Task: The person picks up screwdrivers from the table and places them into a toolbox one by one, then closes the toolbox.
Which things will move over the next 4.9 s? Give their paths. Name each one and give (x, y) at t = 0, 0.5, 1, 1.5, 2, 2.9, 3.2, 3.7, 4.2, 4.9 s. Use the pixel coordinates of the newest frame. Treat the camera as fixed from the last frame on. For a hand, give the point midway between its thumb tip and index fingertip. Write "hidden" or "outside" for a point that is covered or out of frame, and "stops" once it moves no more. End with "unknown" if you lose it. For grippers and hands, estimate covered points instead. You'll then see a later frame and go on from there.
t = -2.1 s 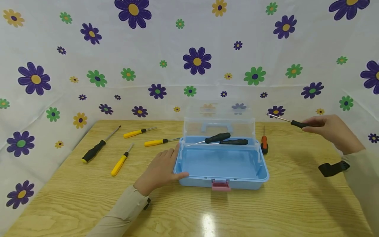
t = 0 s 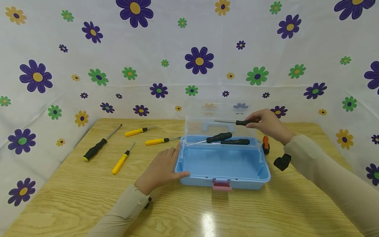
small black-handled screwdriver: (239, 122) (234, 126) (233, 127) (235, 129) (233, 131) stops
right hand: (237, 124) (232, 126) (231, 128) (232, 130) (233, 131) (233, 131) (235, 129) (241, 128) (257, 123) (265, 126)

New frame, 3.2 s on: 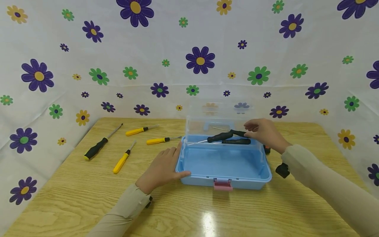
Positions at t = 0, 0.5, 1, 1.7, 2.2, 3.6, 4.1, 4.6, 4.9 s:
orange-handled screwdriver: (267, 150) (267, 150) (267, 150) (267, 150) (267, 150) (266, 140) (267, 139) stops
right hand: (236, 130) (242, 128) (258, 124) (266, 127) (262, 131) (256, 142) (260, 143) stops

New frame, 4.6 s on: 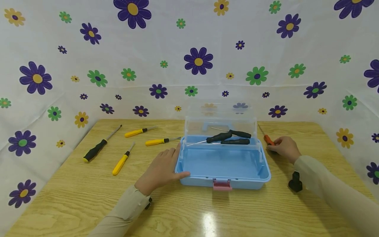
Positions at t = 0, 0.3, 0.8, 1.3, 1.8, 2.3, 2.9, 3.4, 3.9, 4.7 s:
orange-handled screwdriver: (267, 139) (267, 139) (273, 133) (278, 128) (279, 122) (280, 112) (263, 106) (247, 104) (238, 105) (228, 112)
right hand: (260, 144) (260, 144) (265, 139) (270, 134) (274, 128) (276, 118) (261, 110) (247, 107) (238, 108) (228, 113)

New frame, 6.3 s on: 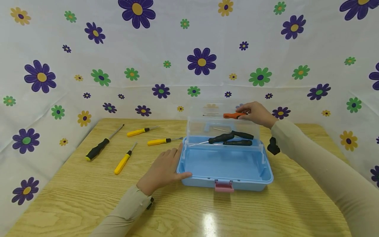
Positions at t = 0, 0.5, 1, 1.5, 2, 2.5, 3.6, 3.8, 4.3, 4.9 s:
right hand: (229, 116) (230, 114) (232, 111) (243, 117) (250, 145) (250, 157) (251, 162) stops

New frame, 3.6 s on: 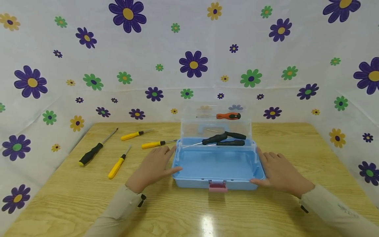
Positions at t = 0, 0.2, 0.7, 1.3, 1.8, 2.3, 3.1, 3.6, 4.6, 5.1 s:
left hand: (174, 155) (173, 155) (165, 148) (151, 137) (144, 132) (148, 134) (149, 140) stops

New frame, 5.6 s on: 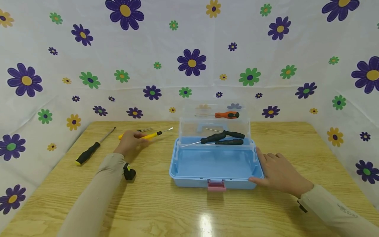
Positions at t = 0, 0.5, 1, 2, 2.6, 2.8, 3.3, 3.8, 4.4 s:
yellow-handled screwdriver: (155, 134) (156, 126) (160, 114) (179, 95) (194, 94) (198, 96) (207, 101) (208, 106) (209, 107)
left hand: (145, 138) (145, 129) (149, 117) (167, 99) (180, 98) (184, 98) (192, 101) (194, 105) (194, 107)

